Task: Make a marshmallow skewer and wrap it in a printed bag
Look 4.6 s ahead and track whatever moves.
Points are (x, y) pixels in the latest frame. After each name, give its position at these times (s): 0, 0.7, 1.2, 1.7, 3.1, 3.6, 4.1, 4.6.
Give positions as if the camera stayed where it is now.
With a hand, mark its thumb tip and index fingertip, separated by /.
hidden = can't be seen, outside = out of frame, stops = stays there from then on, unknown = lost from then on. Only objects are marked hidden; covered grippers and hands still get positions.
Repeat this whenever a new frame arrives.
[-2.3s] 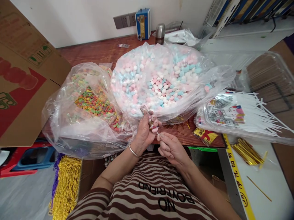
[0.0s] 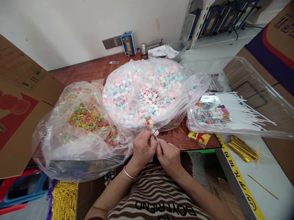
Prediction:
marshmallow skewer: (155, 131) (149, 129) (153, 127) (154, 128) (144, 129) (150, 126) (150, 127) (155, 127)
small printed clear bag: (151, 125) (148, 118) (154, 119) (155, 121) (139, 124) (145, 118) (147, 122) (152, 123)
left hand: (151, 135)/(153, 137) (152, 130)/(154, 123) (155, 134)/(153, 122) (155, 134)/(156, 123) (146, 124)/(149, 127) (149, 130)/(147, 127) (147, 131)/(148, 133) (152, 134)/(153, 134)
right hand: (158, 142)/(156, 145) (154, 145)/(153, 144) (156, 134)/(156, 133) (157, 133)/(157, 136) (154, 141)/(153, 145) (157, 139)/(155, 144) (156, 141)/(154, 145) (159, 139)/(157, 141)

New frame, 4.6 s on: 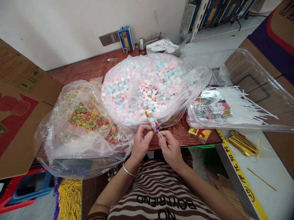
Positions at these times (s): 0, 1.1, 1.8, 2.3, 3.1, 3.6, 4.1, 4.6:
marshmallow skewer: (154, 124) (147, 125) (145, 126) (153, 124) (149, 126) (149, 129) (145, 124) (155, 133)
small printed clear bag: (152, 120) (144, 121) (141, 122) (153, 119) (145, 122) (146, 125) (145, 121) (159, 132)
gold twist tie: hidden hidden hidden hidden hidden hidden (175, 135) (169, 130)
left hand: (152, 131)/(153, 131) (153, 132)/(152, 130) (151, 133)/(152, 132) (154, 131)/(154, 131) (155, 133)/(159, 129) (156, 139)/(156, 139) (148, 132)/(148, 134) (145, 135)/(151, 134)
right hand: (159, 136)/(157, 138) (158, 142)/(152, 132) (156, 137)/(154, 143) (155, 132)/(154, 130) (156, 137)/(155, 140) (154, 142)/(153, 146) (177, 134)/(176, 134) (171, 136)/(171, 140)

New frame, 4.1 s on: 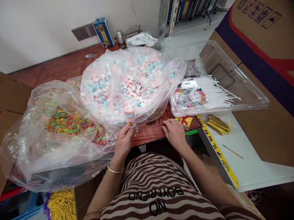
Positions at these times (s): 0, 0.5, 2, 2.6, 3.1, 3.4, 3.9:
marshmallow skewer: (130, 120) (142, 127) (145, 117) (153, 120) (150, 123) (140, 161) (137, 157)
small printed clear bag: (130, 117) (147, 126) (146, 115) (153, 120) (149, 123) (140, 161) (137, 157)
gold twist tie: (162, 126) (155, 122) (141, 125) (142, 127) hidden hidden hidden
left hand: (134, 127)/(135, 130) (133, 131)/(139, 129) (140, 127)/(143, 125) (142, 128)/(146, 127) (155, 147)/(162, 143) (151, 150)/(144, 116) (145, 140)/(122, 111)
right hand: (164, 125)/(163, 126) (157, 127)/(157, 131) (144, 128)/(141, 126) (143, 129)/(147, 132) (157, 128)/(155, 129) (143, 141)/(142, 143) (135, 142)/(140, 144)

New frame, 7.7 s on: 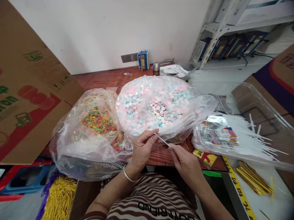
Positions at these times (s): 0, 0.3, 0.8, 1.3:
white plastic stick: (163, 141) (158, 143) (150, 146) (172, 122)
left hand: (157, 137)/(158, 131) (151, 139)/(152, 135) (146, 137)/(145, 135) (154, 111)/(155, 112)
right hand: (172, 150)/(167, 146) (166, 151)/(162, 147) (155, 151)/(149, 145) (171, 123)/(168, 122)

